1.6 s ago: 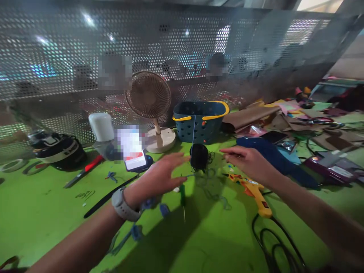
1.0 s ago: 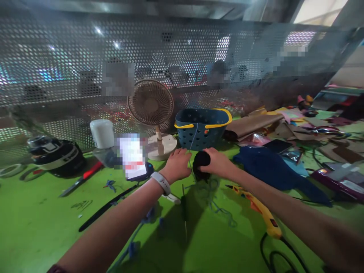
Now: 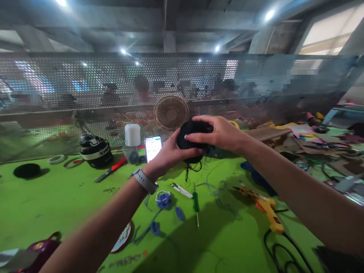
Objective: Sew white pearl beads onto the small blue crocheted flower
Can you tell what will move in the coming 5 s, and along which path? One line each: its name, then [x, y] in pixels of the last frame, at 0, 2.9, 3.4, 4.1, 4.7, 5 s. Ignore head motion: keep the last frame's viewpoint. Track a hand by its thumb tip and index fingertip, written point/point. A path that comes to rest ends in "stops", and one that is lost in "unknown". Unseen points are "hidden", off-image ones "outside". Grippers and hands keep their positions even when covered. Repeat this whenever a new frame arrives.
black yarn ball: [192, 140] [182, 161] stops
sewing needle: hidden hidden hidden [192, 168] [188, 192] [184, 197]
left hand: [203, 151]/[195, 128] [188, 166]/[176, 155] [195, 151]/[203, 150] [181, 175]/[180, 181] [169, 179]/[173, 180] [182, 192]/[179, 209]

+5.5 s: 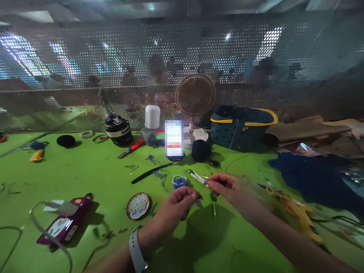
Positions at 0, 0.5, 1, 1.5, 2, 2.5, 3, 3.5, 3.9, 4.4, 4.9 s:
sewing needle: [205, 184] hidden hidden hidden hidden [196, 203] stops
left hand: [201, 194]/[199, 200] [192, 196]/[191, 200] [193, 194]/[191, 202] [200, 204]/[199, 209] [197, 201]/[196, 208] [191, 195]/[191, 198] [193, 196]/[192, 198] stops
right hand: [206, 184]/[204, 187] [204, 187]/[196, 184] [198, 203]/[197, 176] [195, 220]/[195, 183] [194, 212]/[192, 187] [197, 206]/[197, 210] stops

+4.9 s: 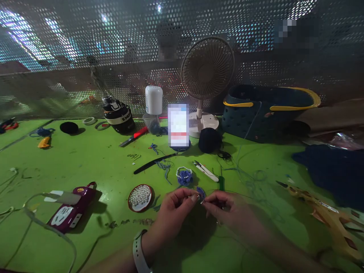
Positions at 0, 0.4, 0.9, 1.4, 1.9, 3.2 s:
sewing needle: [202, 202] [201, 202] [203, 202] [205, 205] [210, 205] [205, 204]
left hand: [199, 197]/[199, 197] [201, 197]/[200, 198] [203, 201]/[202, 199] [197, 199]/[195, 197] [200, 202]/[201, 191] [204, 207]/[204, 202]
right hand: [202, 205]/[202, 209] [202, 205]/[201, 208] [204, 206]/[203, 211] [207, 210]/[204, 214] [213, 209]/[209, 213] [207, 205]/[204, 210]

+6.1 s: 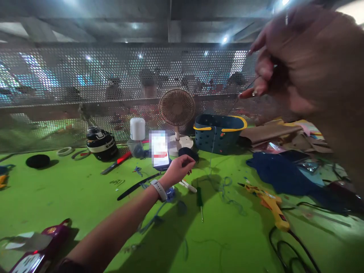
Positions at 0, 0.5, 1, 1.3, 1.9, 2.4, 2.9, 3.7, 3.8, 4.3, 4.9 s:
left hand: [196, 165]/[194, 166] [200, 152]/[198, 148] [201, 154]/[196, 157] [201, 155]/[196, 159] [199, 157]/[197, 158] [205, 156]/[205, 154] [197, 143]/[196, 146] [198, 141]/[194, 145] [199, 142]/[195, 145] [203, 154]/[201, 151] [201, 154]/[204, 148]

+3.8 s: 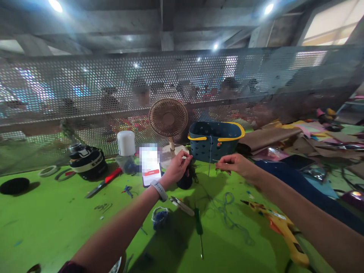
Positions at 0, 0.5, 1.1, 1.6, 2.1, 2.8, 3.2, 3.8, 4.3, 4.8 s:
left hand: [193, 156]/[190, 160] [199, 171]/[196, 167] [196, 170]/[199, 163] [197, 171]/[198, 167] [194, 169]/[193, 171] [194, 163]/[192, 165] [196, 166]/[192, 168] [193, 167]/[191, 169] [199, 171]/[199, 171] [195, 167]/[193, 172]
right hand: [213, 167]/[216, 172] [217, 160]/[221, 163] [199, 172]/[198, 167] [207, 170]/[202, 168] [207, 173]/[203, 171] [217, 174]/[216, 176] [207, 172]/[205, 165] [206, 165]/[206, 167] [214, 155]/[215, 159] [199, 172]/[197, 163]

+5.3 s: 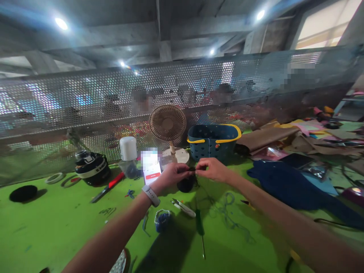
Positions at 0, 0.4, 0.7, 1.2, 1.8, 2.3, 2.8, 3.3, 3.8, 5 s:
left hand: [193, 172]/[191, 178] [184, 169]/[187, 170] [189, 167]/[190, 169] [190, 168]/[191, 169] [190, 171]/[190, 172] [193, 174]/[192, 173] [193, 177]/[194, 172] [191, 175]/[194, 170] [185, 177]/[186, 177] [181, 187]/[186, 184]
right hand: [194, 172]/[196, 174] [204, 169]/[207, 174] [204, 174]/[208, 176] [194, 174]/[194, 173] [198, 171]/[197, 172] [201, 165]/[201, 167] [199, 161]/[200, 164] [200, 160]/[201, 164] [205, 162]/[207, 165] [216, 195]/[217, 200]

